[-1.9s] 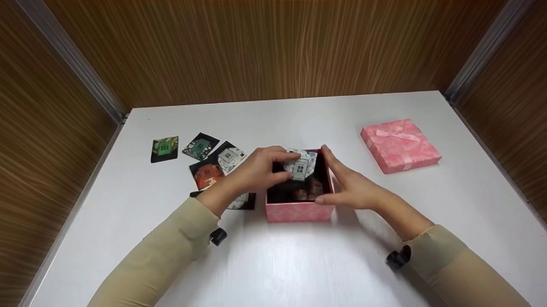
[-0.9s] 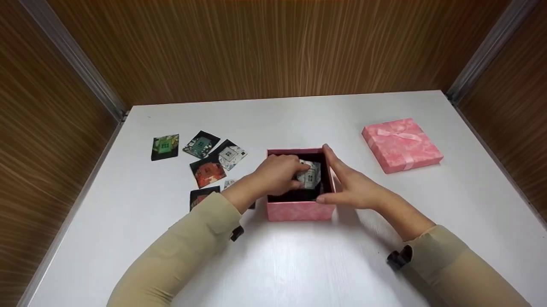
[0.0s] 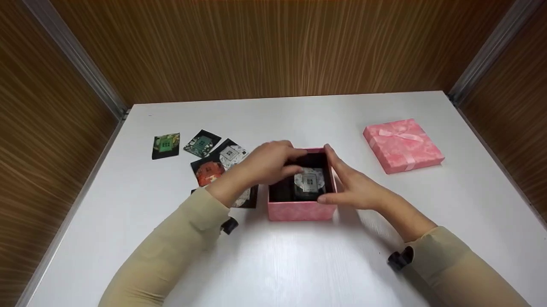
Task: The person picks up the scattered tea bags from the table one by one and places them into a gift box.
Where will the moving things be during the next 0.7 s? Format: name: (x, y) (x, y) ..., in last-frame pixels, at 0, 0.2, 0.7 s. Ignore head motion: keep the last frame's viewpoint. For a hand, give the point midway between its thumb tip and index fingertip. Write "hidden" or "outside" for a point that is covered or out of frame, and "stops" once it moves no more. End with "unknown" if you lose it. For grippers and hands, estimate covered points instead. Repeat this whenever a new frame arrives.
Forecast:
left hand: (310, 160) (293, 139) (212, 110)

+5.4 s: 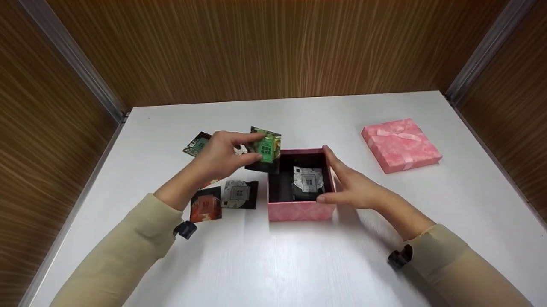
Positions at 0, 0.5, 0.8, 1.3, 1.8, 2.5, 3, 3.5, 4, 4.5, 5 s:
light green tea bag: (265, 150) (293, 163) (304, 169) (310, 172) (311, 175) stops
left hand: (268, 145) (296, 160) (307, 166) (314, 172) (316, 175) (309, 184) (314, 173) (276, 125) (209, 115) (196, 129) (201, 136)

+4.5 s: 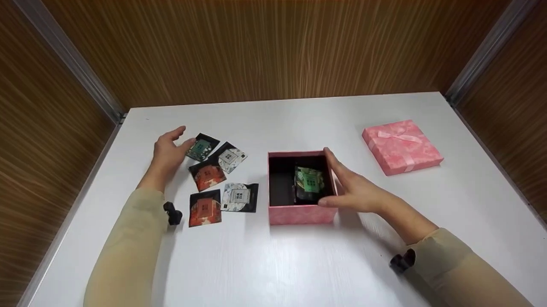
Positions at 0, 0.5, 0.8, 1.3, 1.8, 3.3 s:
dark teal tea bag: (202, 148) (201, 147) (202, 147) (202, 146) (196, 148) (197, 133)
left hand: (195, 130) (200, 138) (199, 138) (199, 141) (196, 143) (201, 128)

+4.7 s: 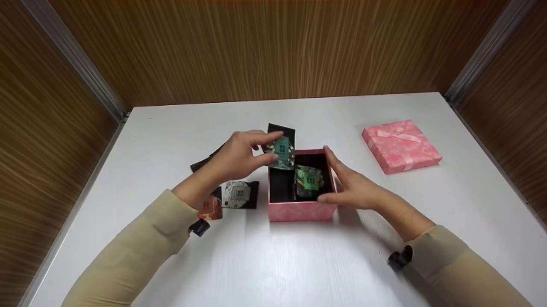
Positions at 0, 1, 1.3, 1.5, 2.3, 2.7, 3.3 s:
dark teal tea bag: (280, 148) (306, 179) (308, 181) stops
left hand: (285, 144) (313, 171) (315, 174) (315, 176) (313, 179) (317, 168) (259, 124)

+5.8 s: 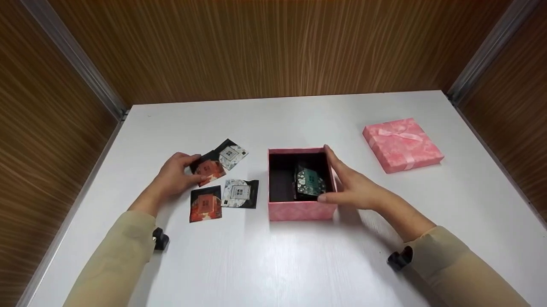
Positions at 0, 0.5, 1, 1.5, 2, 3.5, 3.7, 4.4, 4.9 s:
red and black tea bag: (209, 170) (206, 167) (201, 157) (215, 147) (242, 141) (305, 174) (307, 178) stops
left hand: (208, 164) (209, 161) (206, 154) (217, 143) (243, 138) (311, 167) (312, 172) (310, 178) (283, 132)

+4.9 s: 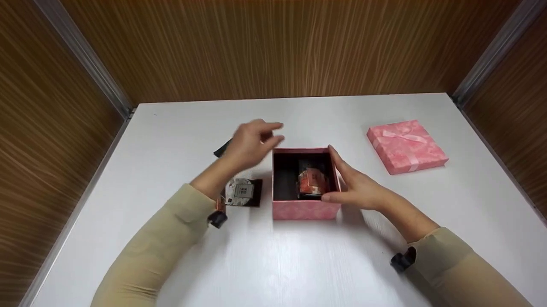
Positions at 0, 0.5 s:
left hand: (288, 131) (234, 130)

